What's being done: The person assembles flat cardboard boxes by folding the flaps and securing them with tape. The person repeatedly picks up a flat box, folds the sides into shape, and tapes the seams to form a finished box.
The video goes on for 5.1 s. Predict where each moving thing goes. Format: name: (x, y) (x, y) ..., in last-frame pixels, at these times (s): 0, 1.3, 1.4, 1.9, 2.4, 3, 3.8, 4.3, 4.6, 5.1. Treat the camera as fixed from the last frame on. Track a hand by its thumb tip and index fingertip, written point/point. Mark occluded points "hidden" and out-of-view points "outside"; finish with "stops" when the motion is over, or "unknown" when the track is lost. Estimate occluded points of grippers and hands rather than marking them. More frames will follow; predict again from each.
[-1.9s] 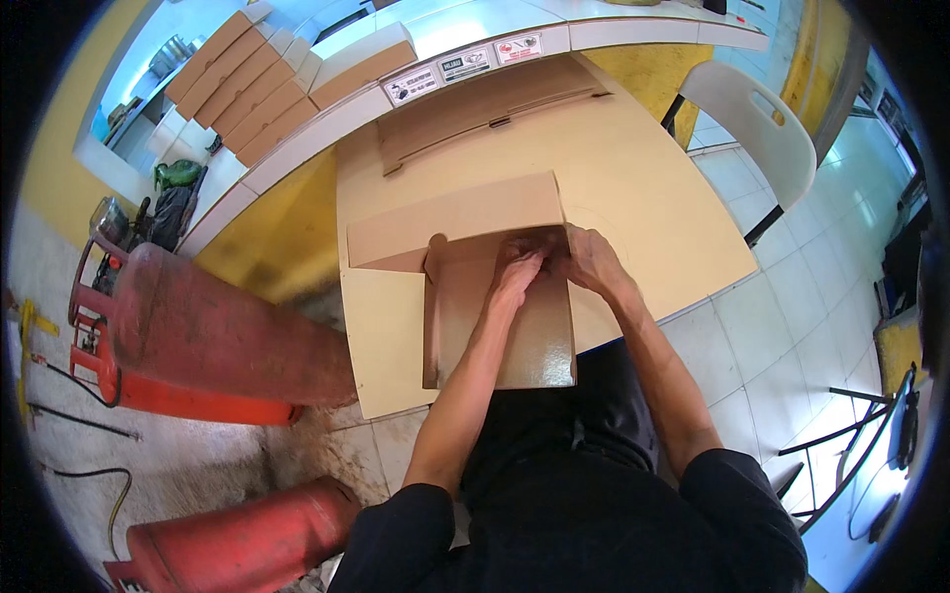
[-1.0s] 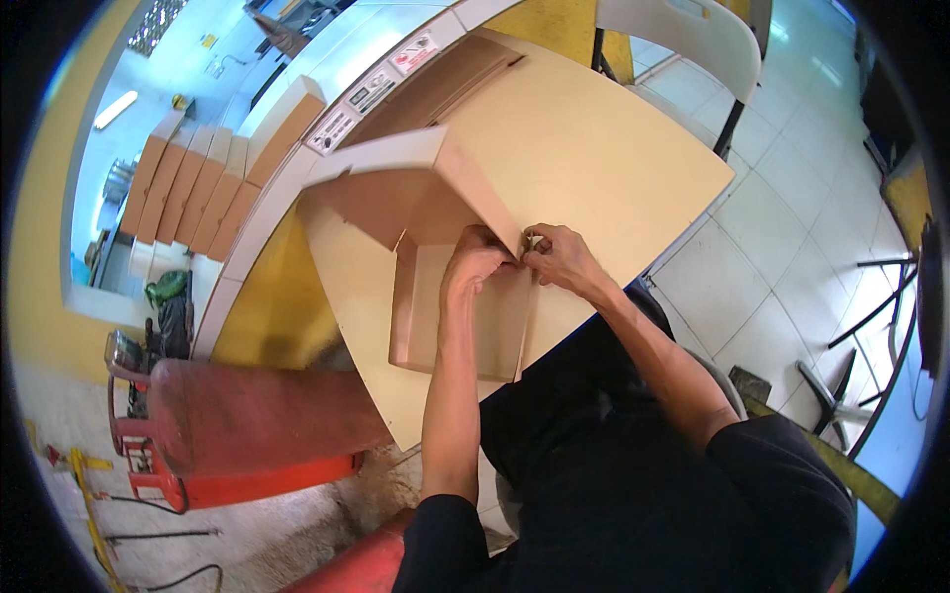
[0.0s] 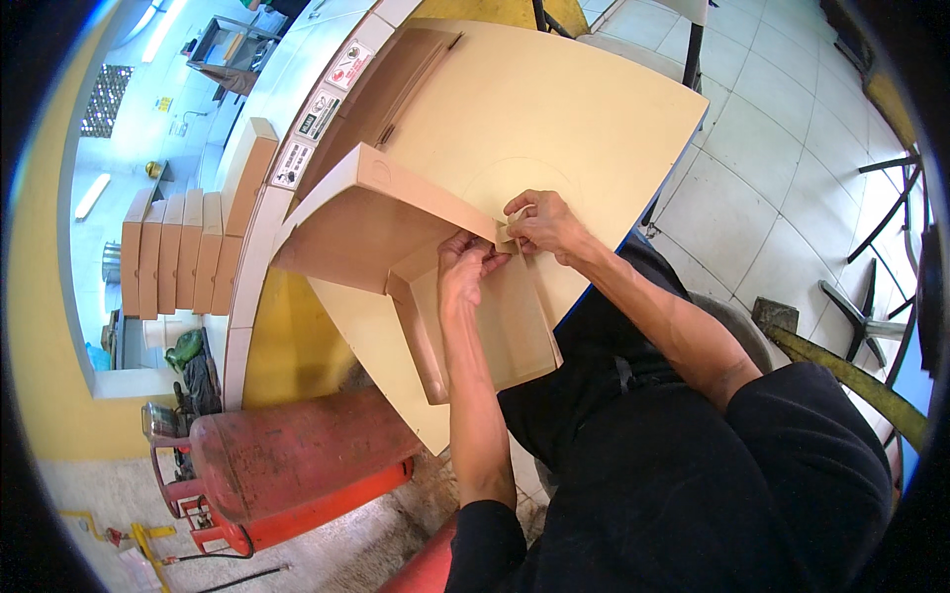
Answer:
folded brown cardboard box: (430, 267) (451, 227) (455, 219) (467, 203) (455, 198) (465, 193) (459, 195) (467, 194) stops
left hand: (492, 239)/(493, 225) (419, 292)/(416, 293) (421, 285)/(417, 287) (459, 268)/(447, 268) (469, 275)/(446, 272) (458, 276)/(446, 272) (458, 278)/(449, 274) (459, 278)/(455, 276) (458, 281)/(450, 279) (459, 286)/(445, 278)
right hand: (511, 231)/(507, 216) (532, 164)/(532, 159) (531, 153)/(530, 148) (485, 186)/(489, 175) (456, 271)/(450, 259) (461, 265)/(460, 266) (458, 263)/(454, 269) (451, 264)/(455, 265) (465, 265)/(462, 265) (462, 275)/(460, 274)

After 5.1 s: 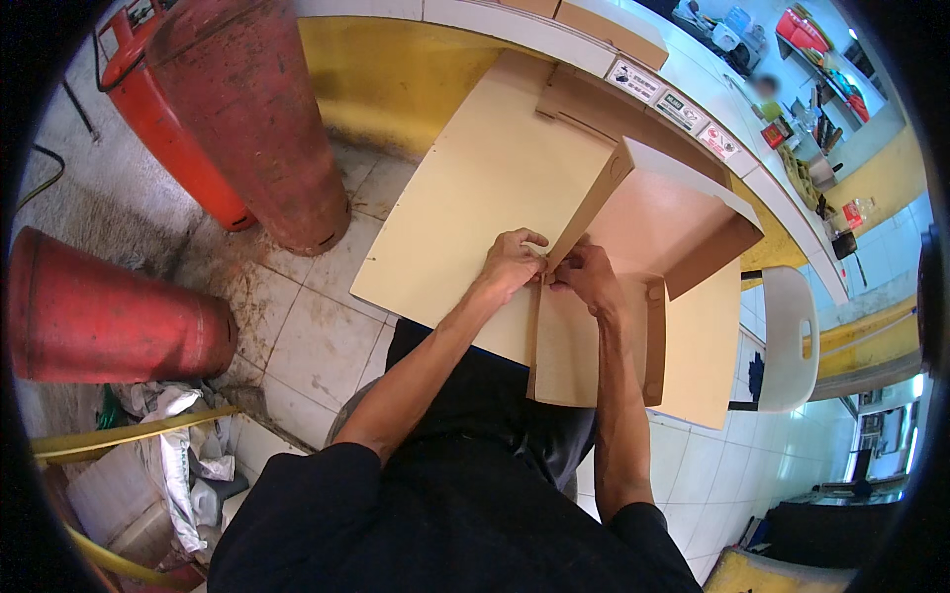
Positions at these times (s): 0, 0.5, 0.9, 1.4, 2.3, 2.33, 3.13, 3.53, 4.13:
folded brown cardboard box: (635, 267) (632, 263) (632, 267) (626, 267) (585, 309) (579, 307) (554, 286) (568, 279) (613, 258)
left hand: (548, 264)/(545, 244) (539, 267)/(539, 245) (539, 257)/(531, 240) (549, 277)/(544, 228) (522, 237)/(550, 216) (516, 240)/(543, 212) (476, 320)/(477, 280) (497, 314)/(505, 290) (558, 279)/(542, 247)
right hand: (558, 264)/(553, 260) (555, 268)/(551, 264) (553, 271)/(550, 263) (548, 268)/(546, 271) (661, 321)/(665, 305) (658, 323)/(663, 307) (573, 380)/(604, 350) (582, 367)/(608, 340) (640, 340)/(650, 313)

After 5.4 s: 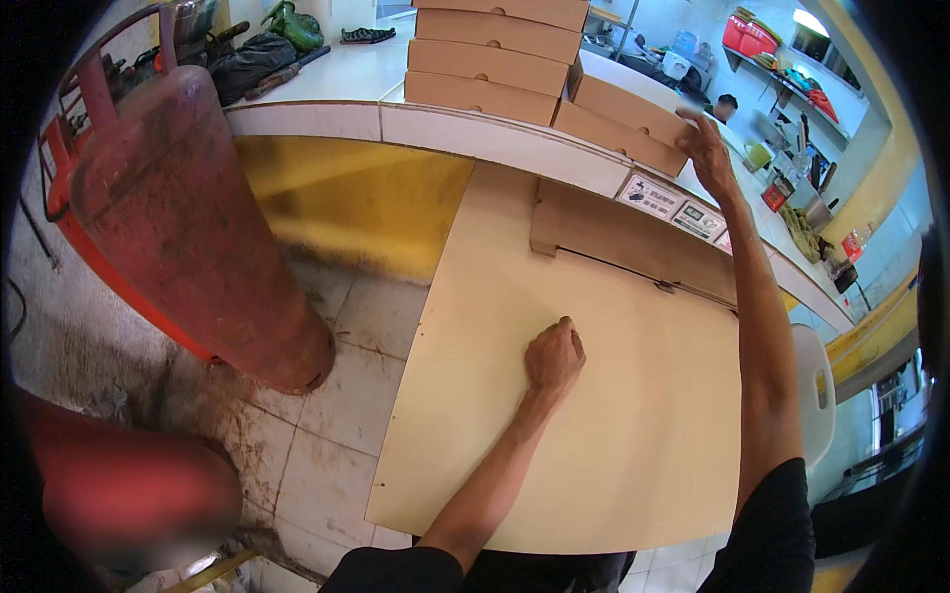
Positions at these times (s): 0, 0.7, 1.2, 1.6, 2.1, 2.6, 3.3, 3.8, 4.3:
left hand: (574, 334)/(569, 335) (576, 335)/(572, 337) (564, 334)/(559, 335) (564, 336)/(564, 338) (557, 336)/(555, 336) (560, 335)/(558, 336) (561, 328)/(560, 330) (561, 327)/(558, 330) (546, 317)/(543, 317)
right hand: (680, 139)/(680, 110) (769, 483)/(790, 409) (746, 526)/(701, 517) (592, 569)/(534, 540) (736, 487)/(712, 408) (754, 398)/(583, 426) (582, 587)/(591, 566) (615, 545)/(639, 536) (649, 554)/(638, 548)

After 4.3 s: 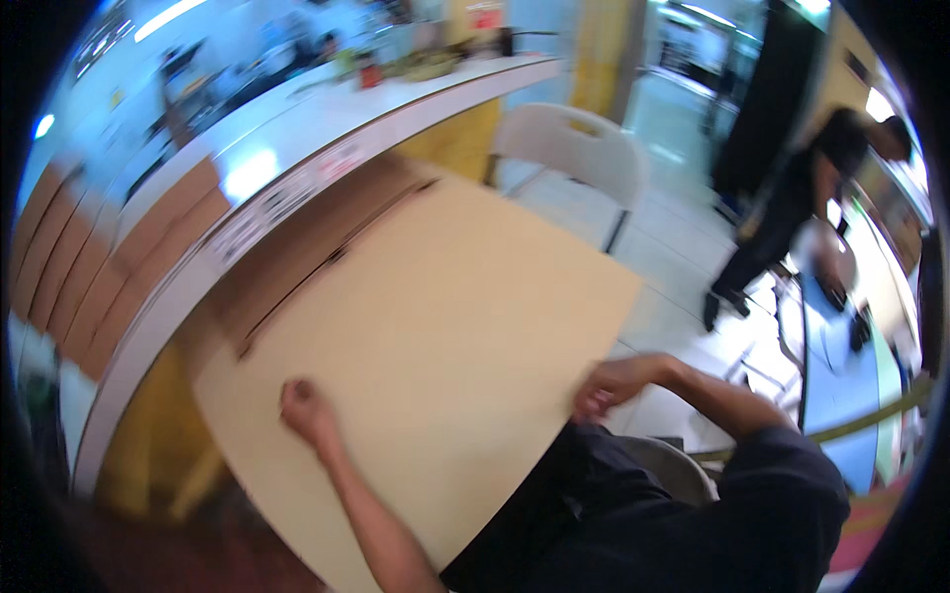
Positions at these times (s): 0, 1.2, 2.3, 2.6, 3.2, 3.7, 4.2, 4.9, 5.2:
flat brown cardboard box blank: (312, 245) (304, 255) (304, 253) (294, 250) (290, 250) (352, 306) (409, 377) (458, 480) (459, 526)
left hand: (300, 384)/(301, 385) (309, 386)/(312, 389) (312, 383)/(313, 385) (311, 383)/(313, 385) (311, 382)/(313, 384) (262, 388)/(278, 378) (310, 389)/(296, 373) (329, 531)/(295, 506) (296, 550)/(243, 503)
right hand: (585, 413)/(572, 419) (344, 233)/(347, 227) (364, 197)/(350, 198) (358, 197)/(347, 194) (358, 183)/(353, 182) (457, 337)/(440, 326) (572, 363)/(562, 330) (466, 306)/(486, 269) (486, 428)/(501, 387)

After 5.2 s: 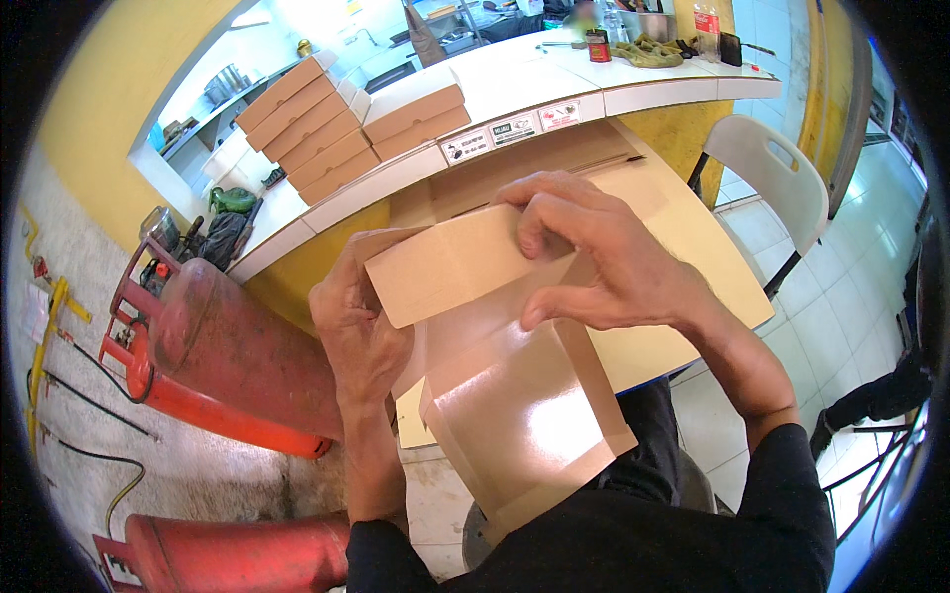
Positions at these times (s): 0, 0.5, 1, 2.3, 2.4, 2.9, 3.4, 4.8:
flat brown cardboard box blank: (505, 356) (522, 385) (488, 417) (530, 342) (553, 337) (452, 313) (463, 315) (492, 323)
left hand: (418, 263)/(414, 229) (470, 315)/(444, 285) (347, 405)/(325, 392) (385, 462)/(380, 355) (411, 476)/(401, 360) (320, 333)/(310, 278) (299, 315)/(288, 265) (366, 275)/(373, 242)
right hand: (530, 255)/(541, 232) (483, 279)/(483, 264) (578, 328)/(567, 312) (618, 143)/(633, 136) (607, 141)/(624, 134) (664, 204)/(594, 126) (683, 200)/(602, 123) (591, 131)/(592, 112)

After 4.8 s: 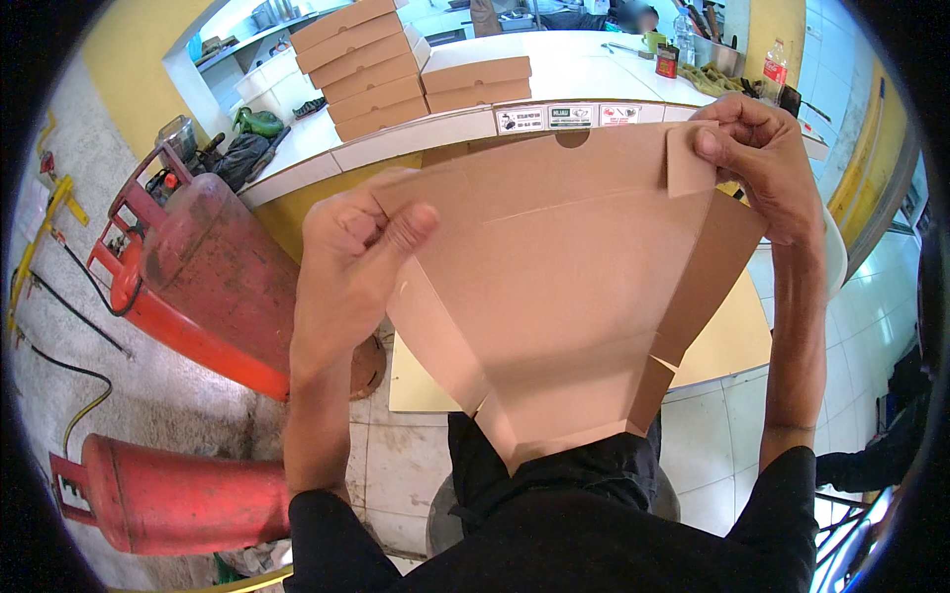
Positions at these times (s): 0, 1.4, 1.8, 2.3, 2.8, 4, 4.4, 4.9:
flat brown cardboard box blank: (557, 296) (564, 279) (554, 286) (538, 281) (541, 277) (559, 304) (542, 319) (551, 337)
left hand: (439, 212)/(444, 180) (421, 248)/(443, 241) (434, 277)/(456, 270) (442, 275)/(461, 265) (471, 284)/(479, 279) (468, 322)/(474, 310) (470, 318)/(473, 310) (479, 311)/(485, 312)
right hand: (693, 139)/(690, 122) (702, 195)/(683, 175) (682, 209)/(656, 203) (642, 234)/(622, 246) (632, 236)/(619, 241) (620, 278)/(627, 273) (619, 302)/(611, 317) (603, 314)/(612, 332)

